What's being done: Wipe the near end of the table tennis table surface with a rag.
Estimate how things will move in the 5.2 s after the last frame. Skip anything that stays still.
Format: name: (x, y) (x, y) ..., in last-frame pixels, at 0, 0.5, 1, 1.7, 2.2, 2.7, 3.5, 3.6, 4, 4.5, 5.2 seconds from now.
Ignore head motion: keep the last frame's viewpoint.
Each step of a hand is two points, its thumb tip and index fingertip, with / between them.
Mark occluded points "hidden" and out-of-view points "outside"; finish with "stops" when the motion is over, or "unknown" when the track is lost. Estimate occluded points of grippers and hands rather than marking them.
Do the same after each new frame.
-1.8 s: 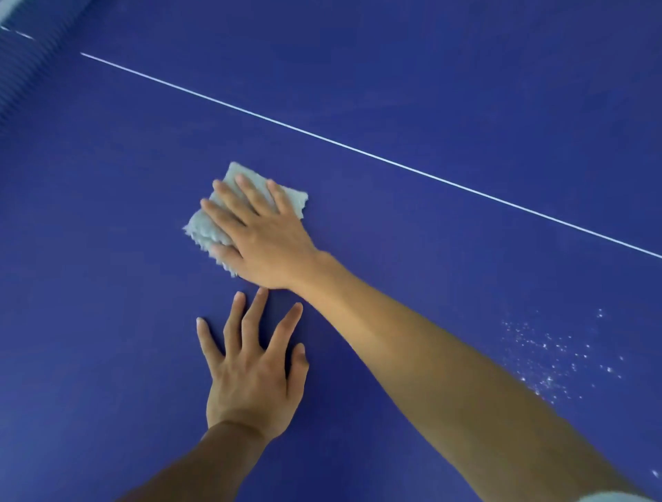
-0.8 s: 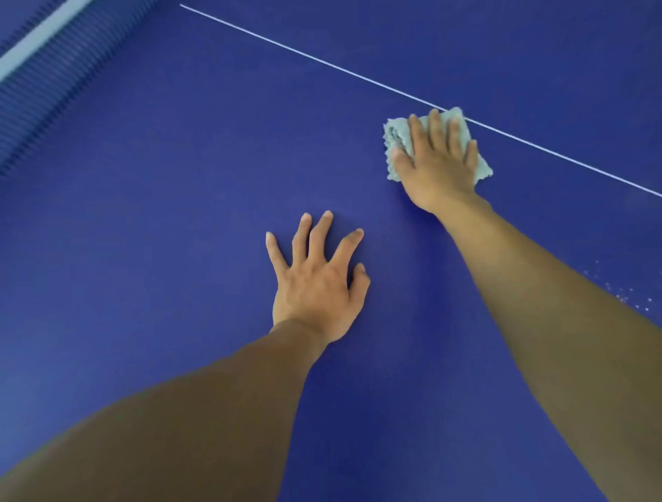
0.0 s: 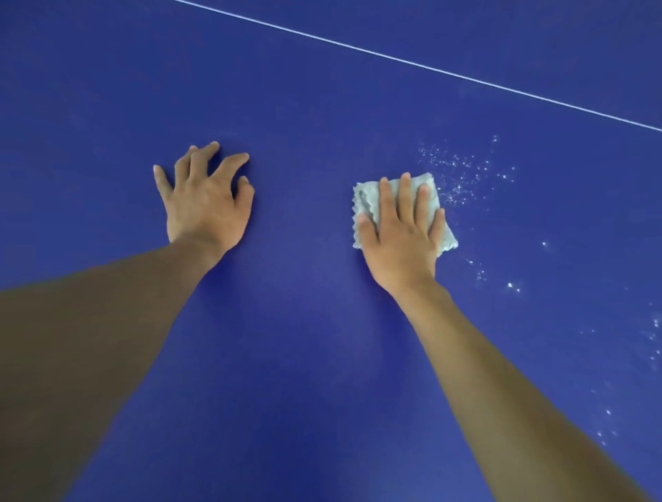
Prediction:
light grey folded rag: (401, 215) (423, 305) (394, 213) (402, 194) (359, 182) (343, 70) (388, 104) (327, 145) (530, 171) (380, 280) (320, 439)
left hand: (239, 180)/(238, 157) (238, 181)/(238, 157) (238, 179)/(237, 157) (239, 180)/(237, 160) (239, 180)/(238, 160) (238, 181)/(237, 161) (238, 180)/(235, 161) (239, 180)/(235, 161) (240, 178)/(239, 159) (239, 180)/(238, 155) (193, 426)/(168, 388)
right hand: (366, 218)/(383, 185) (385, 319)/(394, 277) (358, 221)/(374, 189) (371, 202)/(383, 173) (333, 197)/(333, 167) (314, 64)/(331, 45) (359, 105)/(376, 78) (297, 158)/(304, 125) (507, 151)/(535, 142) (353, 304)/(348, 260) (300, 495)/(281, 438)

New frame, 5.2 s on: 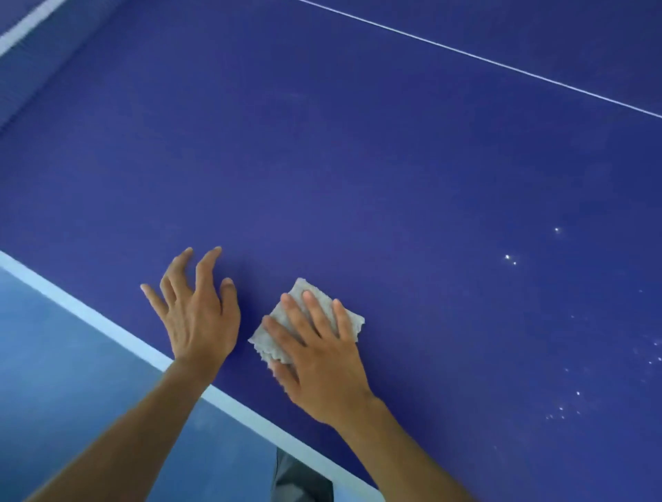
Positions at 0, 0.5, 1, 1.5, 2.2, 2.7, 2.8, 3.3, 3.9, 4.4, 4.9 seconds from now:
light grey folded rag: (305, 329) (356, 292) (298, 290) (393, 398) (552, 425) (626, 416) (634, 383) (629, 416) outside (655, 323) (656, 231)
left hand: (221, 284)/(212, 254) (250, 343)/(247, 315) (249, 344)/(240, 313) (250, 345)/(247, 317) (336, 399)/(335, 362) (355, 403)/(348, 367) (355, 403)/(347, 366) (365, 405)/(354, 368) (489, 322)/(482, 294) (496, 325)/(478, 296) (492, 323)/(470, 296)
right hand: (280, 360)/(277, 317) (323, 303)/(336, 262) (274, 311)/(266, 276) (358, 407)/(368, 361) (514, 411)/(539, 375) (583, 414)/(592, 370) (594, 364)/(624, 337) (581, 418)/(586, 371) (655, 377)/(661, 334) (620, 341)/(610, 298) (623, 239)/(625, 207)

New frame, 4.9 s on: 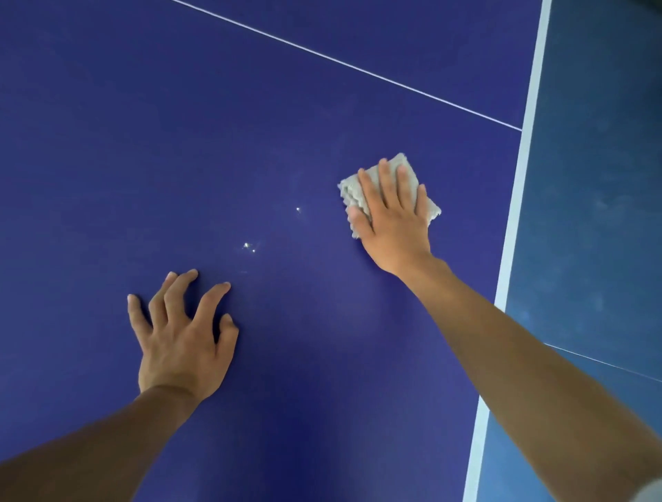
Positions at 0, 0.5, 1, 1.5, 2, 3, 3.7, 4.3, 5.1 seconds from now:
light grey folded rag: (387, 197) (456, 138) (413, 103) (326, 136) (246, 190) (213, 288) (203, 448) (194, 447) (461, 320)
left hand: (222, 317)/(216, 289) (225, 314)/(218, 289) (225, 317)/(222, 288) (223, 314)/(223, 290) (222, 316)/(221, 290) (155, 351)/(153, 317) (44, 471)/(41, 432) stops
right hand: (358, 208)/(366, 175) (430, 125)/(456, 109) (384, 90)/(412, 74) (298, 149)/(304, 115) (228, 213)/(216, 179) (180, 313)/(181, 270) (167, 476)/(171, 421) (158, 469)/(169, 413) (431, 303)/(463, 285)

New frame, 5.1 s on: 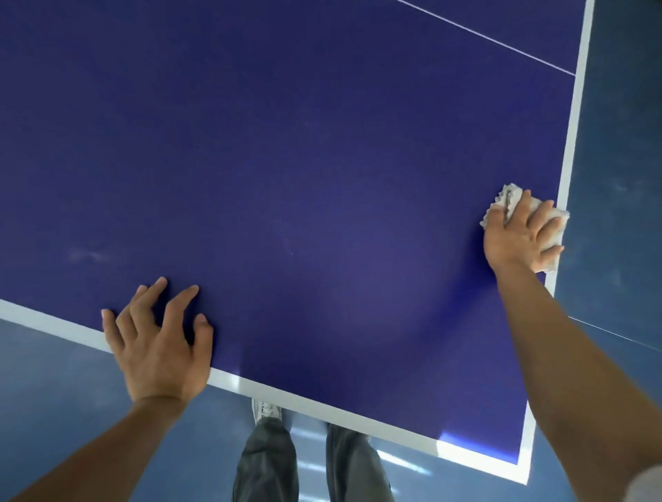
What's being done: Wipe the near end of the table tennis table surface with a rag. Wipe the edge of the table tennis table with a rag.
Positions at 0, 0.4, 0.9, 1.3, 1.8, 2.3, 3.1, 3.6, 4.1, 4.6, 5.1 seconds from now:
light grey folded rag: (525, 226) (310, 163) (433, 96) (206, 179) (220, 102) (277, 132) (296, 242) (357, 374) (438, 407) (523, 385) (495, 459)
left hand: (195, 317)/(184, 292) (194, 314)/(186, 293) (195, 315)/(188, 291) (198, 317)/(191, 295) (200, 315)/(195, 292) (193, 314)/(191, 291) (143, 359)/(136, 319) (166, 366)/(154, 326) (372, 411)/(377, 380) (511, 348)/(512, 321) (522, 303)/(521, 275)
right hand: (500, 210)/(526, 199) (281, 175)/(287, 141) (405, 83)/(426, 69) (195, 207)/(174, 178) (194, 111)/(195, 78) (256, 139)/(257, 105) (267, 242)/(282, 207) (334, 392)/(340, 340) (410, 424)/(409, 381) (526, 389)/(539, 364) (482, 471)/(492, 429)

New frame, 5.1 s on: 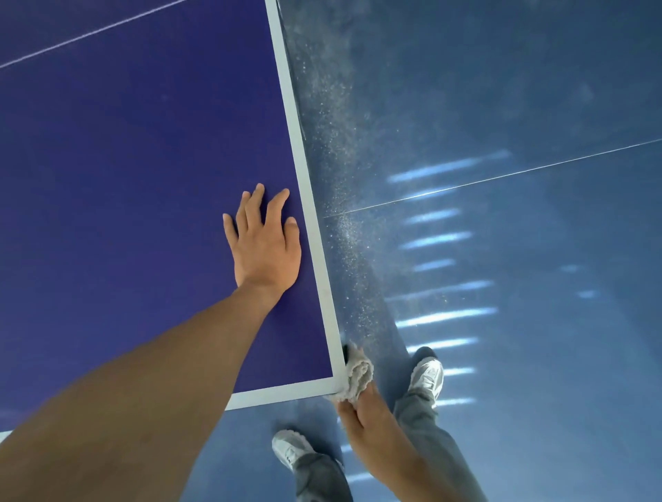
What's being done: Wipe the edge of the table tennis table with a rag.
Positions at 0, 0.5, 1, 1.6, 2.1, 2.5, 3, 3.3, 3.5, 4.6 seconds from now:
light grey folded rag: (353, 376) (327, 281) (310, 170) (296, 100) (308, 162) (283, 49) (268, 31) (151, 41) (189, 67) (290, 75)
left hand: (284, 220)/(279, 194) (285, 221)/(281, 197) (282, 222)/(281, 197) (284, 222)/(283, 200) (283, 219)/(283, 196) (269, 202)/(264, 185) (217, 141)/(199, 136) (215, 141)/(193, 139) (214, 141)/(182, 144) (225, 73)/(212, 58)
right hand: (337, 395)/(345, 348) (317, 290)/(333, 260) (297, 177)/(297, 175) (283, 106)/(289, 103) (292, 173)/(293, 168) (276, 61)/(282, 50) (255, 45)/(265, 17) (138, 60)/(128, 34) (192, 93)/(166, 62) (280, 79)/(291, 69)

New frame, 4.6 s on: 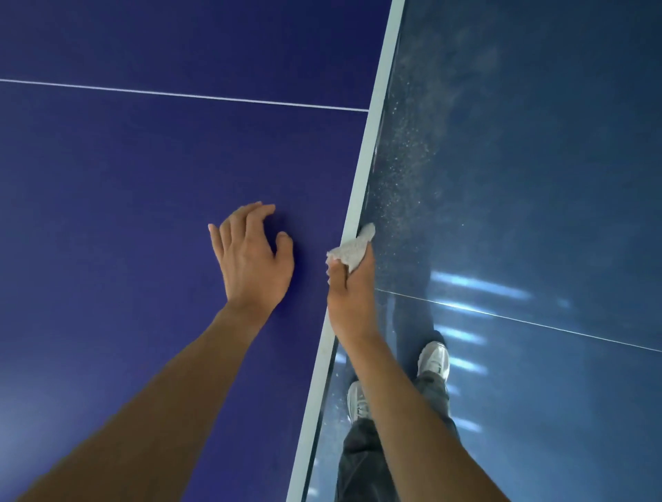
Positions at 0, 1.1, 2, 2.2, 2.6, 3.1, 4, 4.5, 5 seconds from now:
light grey folded rag: (351, 252) (398, 27) (395, 54) (394, 61) outside outside outside outside outside
left hand: (276, 235)/(269, 207) (329, 118)/(327, 95) (330, 123)/(328, 104) (331, 119)/(329, 99) (329, 120)/(328, 102) (364, 19)/(354, 6) outside outside outside
right hand: (336, 260)/(356, 238) (387, 23)/(384, 36) (381, 56)/(403, 43) (378, 60)/(397, 47) outside outside outside outside outside

